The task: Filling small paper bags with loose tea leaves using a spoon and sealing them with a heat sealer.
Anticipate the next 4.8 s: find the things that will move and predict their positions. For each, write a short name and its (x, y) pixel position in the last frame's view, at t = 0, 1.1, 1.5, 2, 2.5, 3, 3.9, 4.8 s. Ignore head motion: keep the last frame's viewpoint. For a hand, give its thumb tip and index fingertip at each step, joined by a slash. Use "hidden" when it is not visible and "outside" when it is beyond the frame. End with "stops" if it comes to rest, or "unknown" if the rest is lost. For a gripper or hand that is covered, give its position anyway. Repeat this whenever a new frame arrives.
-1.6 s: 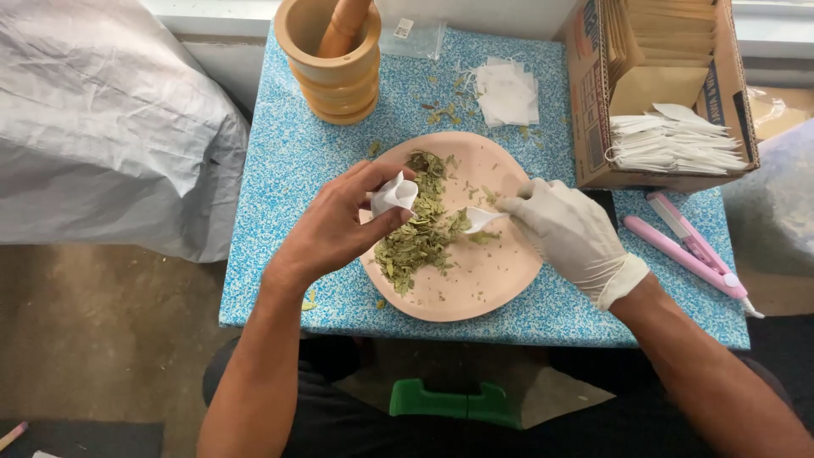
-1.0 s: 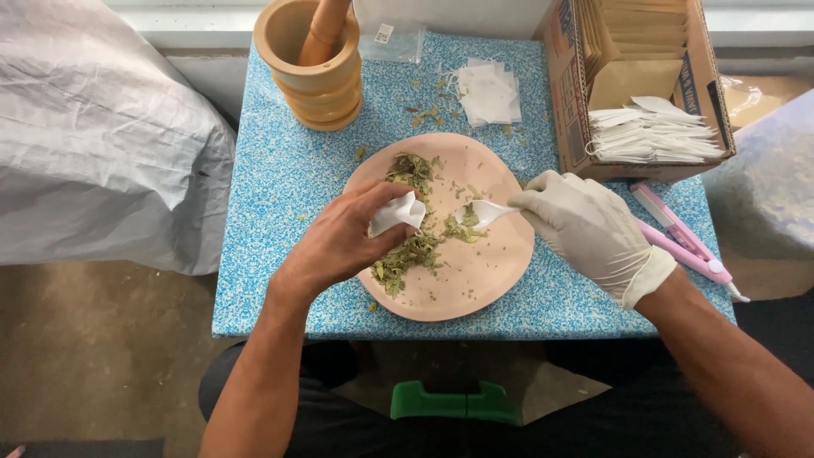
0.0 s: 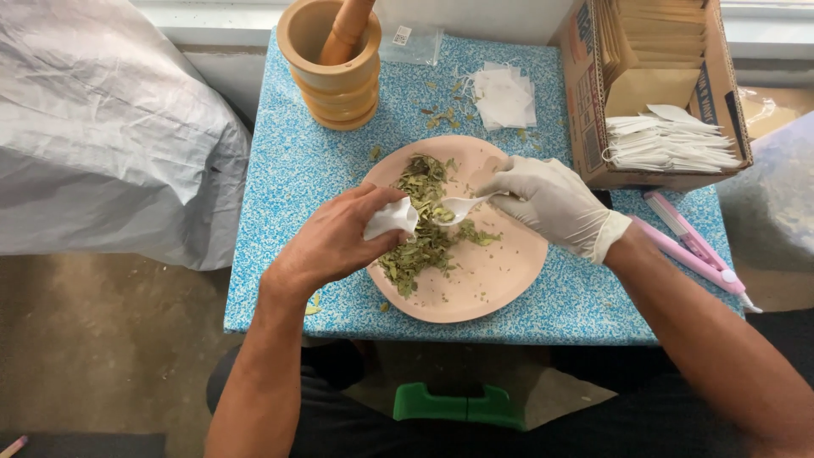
white paper tea bag: (392, 220) (431, 219) (386, 187) (383, 199) (407, 221) (438, 231) (442, 223) (438, 212)
white plastic spoon: (471, 202) (471, 208) (498, 174) (450, 213) (497, 202) (523, 208) (505, 207) (522, 216)
left hand: (404, 237)/(405, 195) (440, 238)/(448, 192) (401, 207)/(404, 158) (399, 221)/(399, 181) (422, 243)/(431, 189) (446, 255)/(460, 205) (448, 244)/(459, 191) (450, 235)/(459, 185)
right hand: (490, 197)/(481, 197) (524, 193)/(514, 222) (522, 158)/(523, 168) (469, 205)/(466, 210) (519, 198)/(510, 199) (549, 207)/(527, 197) (550, 187)/(537, 204) (550, 216)/(543, 213)

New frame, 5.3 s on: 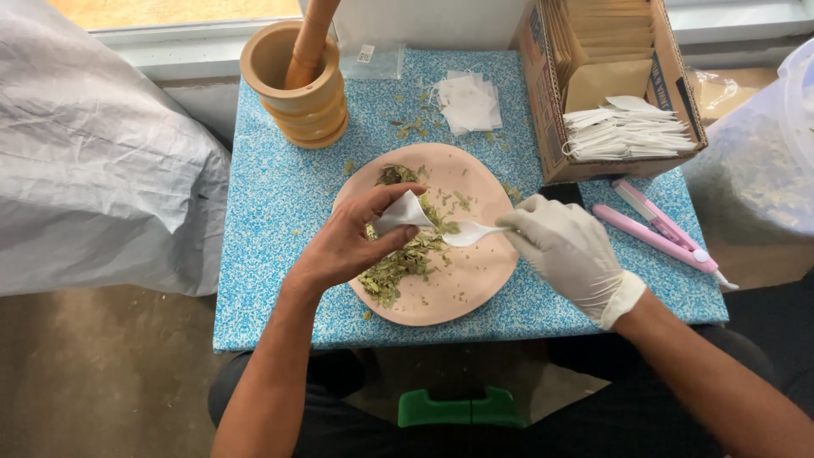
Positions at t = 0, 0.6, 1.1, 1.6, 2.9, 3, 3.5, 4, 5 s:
white paper tea bag: (403, 214) (406, 220) (398, 223) (388, 218) (387, 197) (390, 198) (390, 196) (427, 193) (444, 195)
white plastic spoon: (483, 230) (458, 251) stops
left hand: (416, 235)/(422, 185) (419, 242)/(427, 190) (412, 244)/(418, 190) (402, 239)/(405, 186) (408, 212)/(397, 158) (411, 211)/(399, 156) (409, 204)/(393, 154) (439, 214)/(415, 155) (422, 194)/(431, 180)
right hand: (508, 233)/(505, 228) (466, 206)/(454, 196) (446, 198)/(443, 194) (437, 174)/(434, 164) (446, 175)/(437, 169) (437, 179)/(431, 177) (424, 164)/(419, 163) (448, 192)/(448, 188) (465, 201)/(465, 178)

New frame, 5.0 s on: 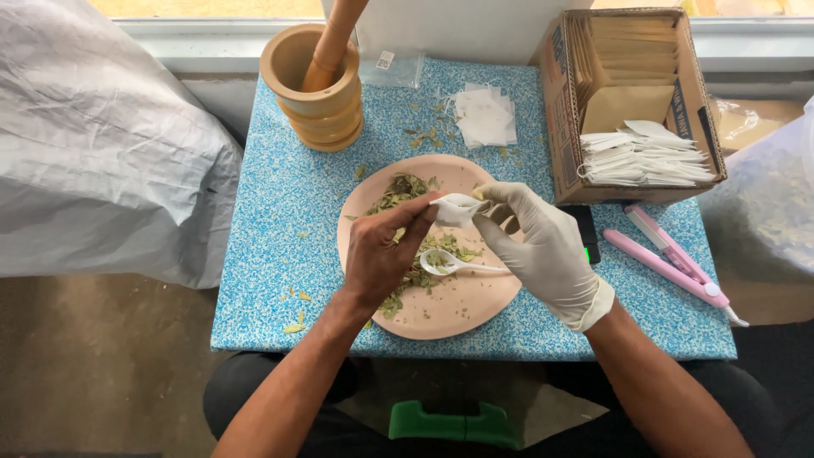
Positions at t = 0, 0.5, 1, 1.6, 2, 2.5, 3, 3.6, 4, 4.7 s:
white paper tea bag: (455, 210) (446, 210) (452, 208) (446, 203) (430, 196) (355, 178) (367, 194) (369, 198) (381, 210) (407, 235)
white plastic spoon: (464, 266) (464, 266) (464, 266) (464, 266) (464, 266) (462, 262) (469, 206) (495, 224) (456, 254) (501, 225)
left hand: (433, 208)/(443, 194) (420, 202)/(427, 187) (439, 222)/(443, 216) (437, 214)/(435, 211) (423, 207)/(423, 191) (339, 169)/(346, 163) (356, 182)/(362, 166) (352, 196)/(361, 182) (384, 222)/(381, 181) (399, 234)/(412, 223)
right hand: (476, 218)/(478, 194) (470, 218)/(472, 189) (467, 221)/(469, 218) (477, 216)/(467, 208) (472, 222)/(468, 204) (475, 261)/(482, 256) (484, 205)/(492, 206) (527, 207)/(537, 228) (473, 254)/(480, 251) (525, 225)/(510, 219)

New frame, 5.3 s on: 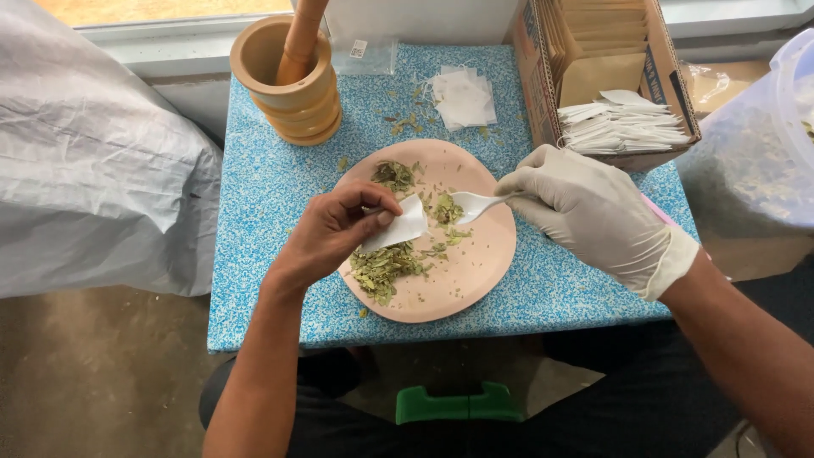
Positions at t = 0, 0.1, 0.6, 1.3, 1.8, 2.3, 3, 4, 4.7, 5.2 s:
white paper tea bag: (397, 223) (387, 219) (377, 218) (368, 212) (385, 225) (406, 231) (413, 227) (428, 203) (432, 203) (458, 211)
white plastic spoon: (487, 201) (486, 202) (486, 212) (434, 248) (480, 213) (470, 219) (449, 198) (462, 248) stops
left hand: (391, 218)/(397, 216) (381, 211)/(388, 212) (371, 217)/(378, 208) (360, 209)/(368, 201) (380, 222)/(389, 212) (402, 230)/(407, 222) (399, 217)/(406, 183) (402, 197)/(392, 157) (407, 192)/(396, 151) (429, 201)/(422, 171)
right hand: (511, 203)/(496, 193) (506, 203)/(499, 193) (512, 209)/(509, 210) (448, 245)/(449, 245) (502, 210)/(489, 208) (492, 211)/(482, 212) (495, 174)/(481, 190) (452, 222)/(448, 210) (454, 206)/(453, 180) (471, 253)/(472, 225)

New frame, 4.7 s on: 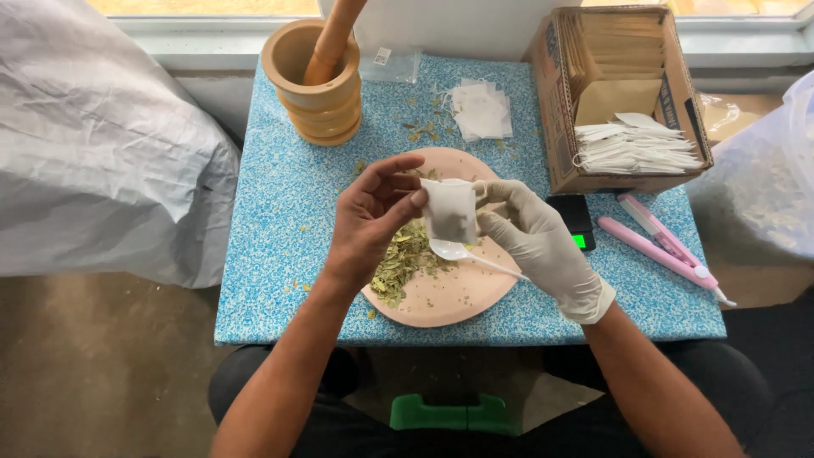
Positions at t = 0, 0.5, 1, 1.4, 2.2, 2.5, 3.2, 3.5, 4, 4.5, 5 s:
white paper tea bag: (450, 210) (474, 220) (574, 194) (569, 221) (577, 220) (577, 220) (577, 220) (566, 220) (530, 203) (464, 225) (464, 229)
left hand: (428, 197)/(418, 157) (447, 208)/(441, 179) (390, 174)/(387, 138) (358, 163)/(351, 128) (409, 179)/(427, 179) (399, 160)/(418, 165) (365, 172)/(375, 157) (367, 173)/(374, 159) (431, 212)/(441, 177) (463, 250)/(459, 193) (466, 254)/(458, 209)
right hand: (471, 214)/(471, 190) (483, 263)/(485, 234) (593, 205)/(592, 194) (613, 239)/(589, 214) (648, 130)/(613, 123) (632, 128)/(604, 120) (565, 246)/(568, 204) (551, 242)/(563, 221) (538, 211)/(536, 207) (481, 234)/(474, 209) (477, 241)/(483, 237)

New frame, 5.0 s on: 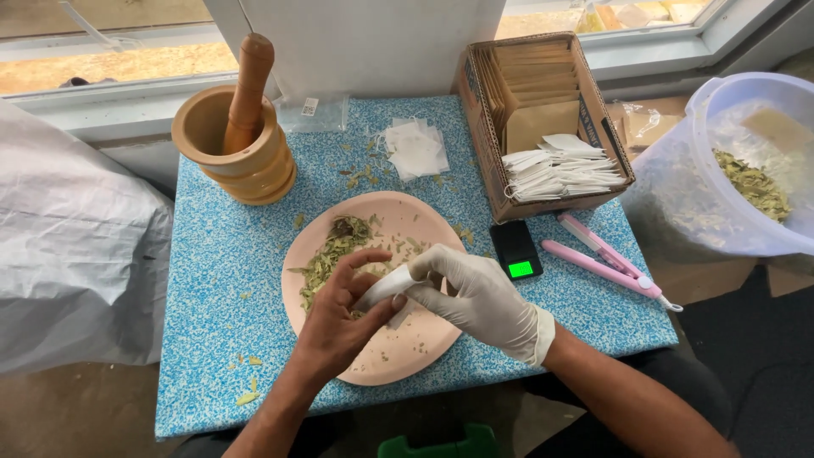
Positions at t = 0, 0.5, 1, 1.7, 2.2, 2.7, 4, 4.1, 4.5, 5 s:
white paper tea bag: (387, 288) (379, 275) (384, 295) (384, 304) (320, 267) (330, 275) (375, 278) (375, 278) (375, 280) (370, 283)
white plastic spoon: (420, 300) (420, 300) hidden hidden (415, 297) (420, 263) hidden hidden hidden hidden
left hand: (402, 304)/(390, 258) (370, 270)/(385, 261) (376, 277)/(398, 257) (397, 324)/(405, 278) (339, 283)/(335, 235) (337, 286)/(346, 241) (353, 297)/(382, 242) (353, 299)/(381, 255) (351, 303)/(358, 294) (353, 301)/(356, 295)
right hand: (412, 289)/(416, 285) (436, 265)/(414, 237) (406, 299)/(388, 275) (415, 301)/(399, 292) (426, 299)/(434, 274) (429, 267)/(431, 258) (423, 269)/(411, 260) (427, 269)/(413, 261) (432, 267)/(416, 258) (424, 274)/(409, 262)

